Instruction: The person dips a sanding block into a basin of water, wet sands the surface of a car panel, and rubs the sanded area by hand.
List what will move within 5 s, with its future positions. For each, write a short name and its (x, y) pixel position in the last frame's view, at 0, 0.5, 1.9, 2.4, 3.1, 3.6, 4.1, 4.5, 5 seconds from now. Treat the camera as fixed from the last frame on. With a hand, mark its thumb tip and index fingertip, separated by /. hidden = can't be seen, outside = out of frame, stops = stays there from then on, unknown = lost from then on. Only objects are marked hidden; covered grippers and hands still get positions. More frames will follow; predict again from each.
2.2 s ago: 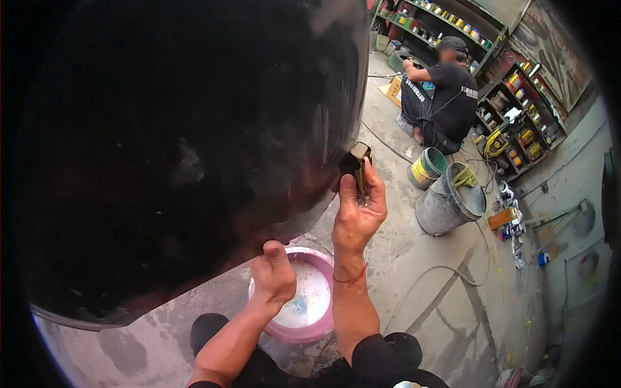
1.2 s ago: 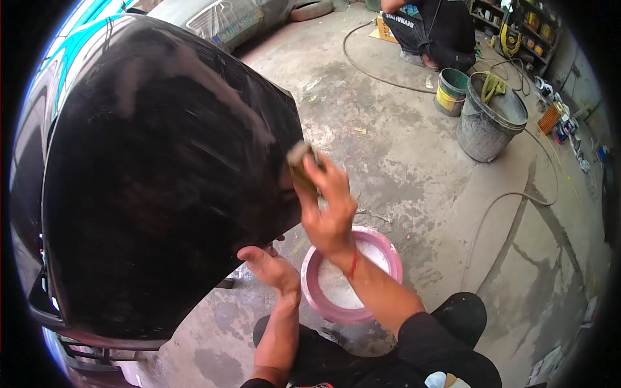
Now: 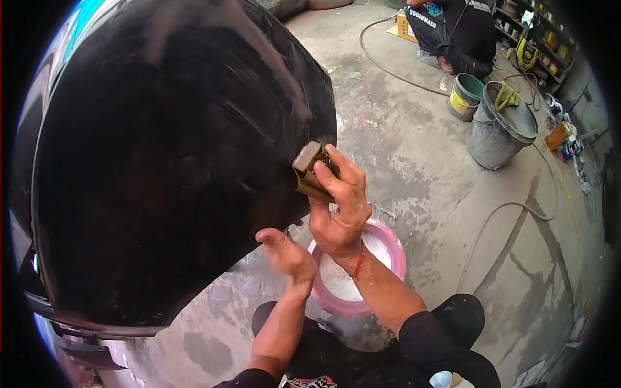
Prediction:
sanding block wrapped in dark sandpaper: (313, 170) (318, 194) (319, 190) (321, 181) (329, 165) (331, 185) (336, 175) (337, 186) (325, 173)
left hand: (259, 240)/(270, 205) (248, 239)/(263, 199) (262, 231)/(282, 206) (261, 233)/(283, 206) (265, 232)/(288, 210) (263, 227)/(289, 236) (267, 227)/(290, 218) (268, 232)/(292, 236) (262, 231)/(289, 210)
right hand: (310, 188)/(317, 165) (319, 209)/(318, 185) (318, 203)/(315, 179) (313, 194)/(318, 166) (325, 185)/(328, 158) (328, 196)/(328, 175) (332, 189)/(337, 168) (330, 196)/(338, 178) (322, 189)/(324, 168)

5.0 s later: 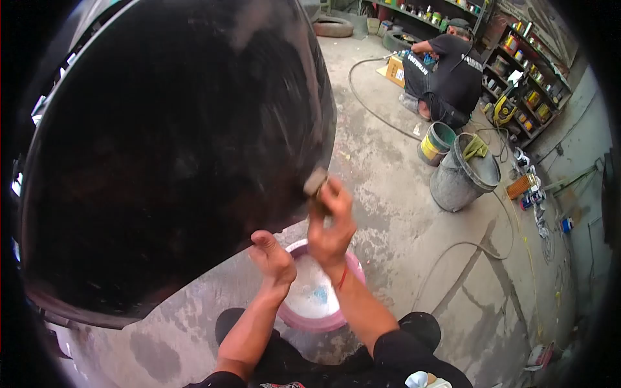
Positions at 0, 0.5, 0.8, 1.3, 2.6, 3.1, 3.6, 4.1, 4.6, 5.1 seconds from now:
sanding block wrapped in dark sandpaper: (319, 189) (327, 167) (348, 195) (313, 211) (312, 212) (311, 214) (324, 254) (310, 288) (330, 209) (302, 220)
left hand: (257, 232)/(276, 218) (255, 231)/(268, 211) (284, 234)/(285, 223) (315, 195)/(334, 142) (336, 174)/(355, 117) (337, 173)/(354, 114) (296, 294)/(289, 291) (237, 213)/(279, 187) (231, 223)/(291, 198) (209, 225)/(272, 198)
right hand: (312, 204)/(322, 185) (321, 183)/(332, 160) (348, 194)/(356, 175) (311, 211)/(299, 199) (310, 212)/(298, 203) (307, 213)/(296, 205) (330, 256)/(310, 248) (312, 284)/(305, 280) (318, 210)/(337, 194) (290, 227)/(309, 203)

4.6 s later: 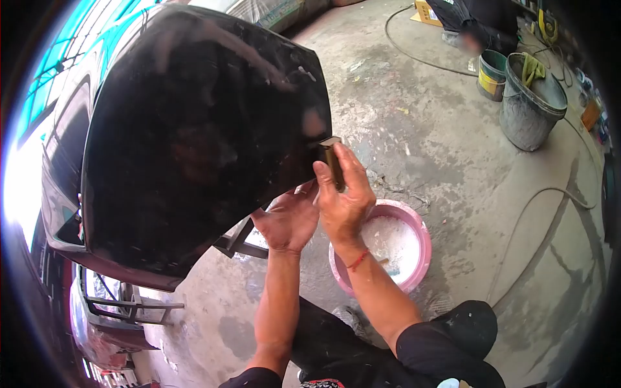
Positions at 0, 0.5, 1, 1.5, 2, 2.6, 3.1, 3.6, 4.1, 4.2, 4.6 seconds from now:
sanding block wrapped in dark sandpaper: (332, 162) (295, 178) (316, 166) (325, 162) (334, 159) (312, 150) (353, 161) (372, 230) (370, 240) (360, 225) (382, 167)
left hand: (241, 195)/(294, 161) (233, 201)/(275, 165) (237, 199)/(292, 166) (238, 199)/(300, 164) (242, 198)/(299, 165) (243, 198)/(304, 170) (263, 190)/(299, 164) (279, 199)/(310, 172) (283, 172)/(297, 164) stops
right hand: (318, 166)/(336, 145) (283, 187)/(297, 160) (305, 171)/(320, 151) (315, 164)/(332, 146) (321, 162)/(335, 142) (315, 167)/(311, 144) (346, 161)/(356, 141) (365, 235)/(362, 227) (363, 238)/(374, 233) (361, 230)/(358, 221) (389, 176)/(385, 144)

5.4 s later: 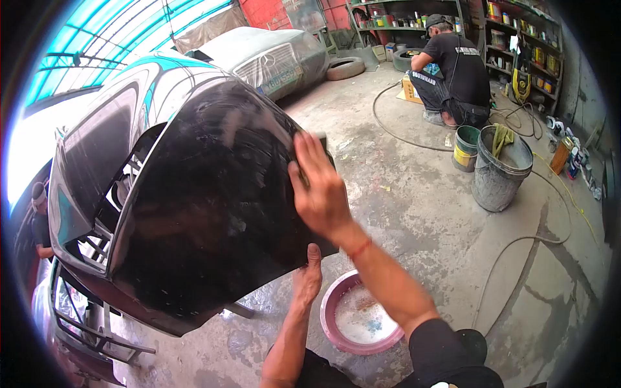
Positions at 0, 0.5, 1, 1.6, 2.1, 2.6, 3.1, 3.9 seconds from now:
sanding block wrapped in dark sandpaper: (312, 160) (309, 152) (319, 173) (327, 188) (321, 172) (333, 211) (306, 166) (328, 194)
left hand: (308, 244)/(301, 237) (326, 247)/(316, 238) (327, 251)/(320, 240) (327, 246)/(320, 237) (328, 248)/(323, 238) stops
right hand: (293, 168)/(301, 136) (303, 171)/(296, 135) (311, 191)/(308, 160) (318, 201)/(314, 172) (315, 189)/(311, 155) (324, 229)/(326, 199) (297, 188)/(302, 150) (316, 212)/(319, 179)

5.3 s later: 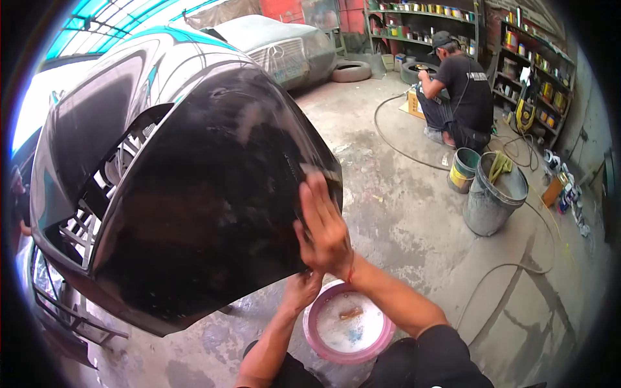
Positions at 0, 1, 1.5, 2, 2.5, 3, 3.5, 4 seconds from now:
sanding block wrapped in dark sandpaper: (319, 197) (266, 105) (244, 72) (316, 164) (278, 100) (286, 105) (341, 224) (347, 216)
left hand: (322, 263)/(320, 252) (330, 262)/(326, 252) (333, 265)/(328, 254) (329, 262)/(325, 251) (326, 263)/(321, 251) (326, 266)/(322, 253) (323, 260)/(317, 245) (329, 254)/(321, 237)
right hand: (298, 227)/(306, 189) (252, 138)/(249, 89) (234, 92)/(242, 57) (300, 183)/(307, 141) (271, 130)/(270, 83) (272, 124)/(278, 83) (332, 240)/(338, 211) (336, 237)/(347, 203)

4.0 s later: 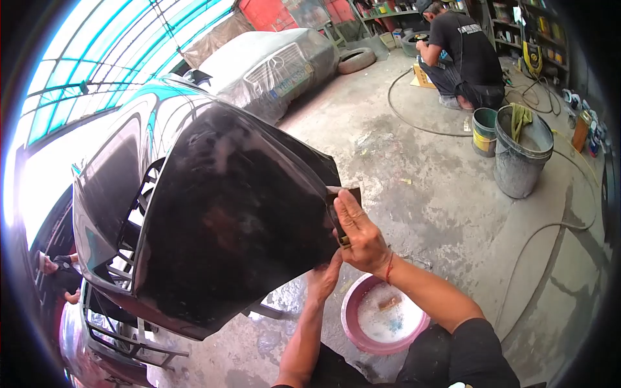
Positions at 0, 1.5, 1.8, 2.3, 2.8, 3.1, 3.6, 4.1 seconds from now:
sanding block wrapped in dark sandpaper: (343, 211) (355, 227) (358, 231) (350, 230) (354, 228) stops
left hand: (341, 249)/(332, 234) (309, 220)/(316, 208) (280, 142)/(260, 104) (345, 248)/(343, 214) (283, 170)/(267, 128) (289, 178)/(285, 146) (333, 236)/(338, 212) (279, 173)/(267, 134)
right hand: (339, 232)/(338, 199) (348, 217)/(335, 218) (347, 221)/(333, 223) (346, 221)/(335, 221) (350, 219)/(337, 222) stops

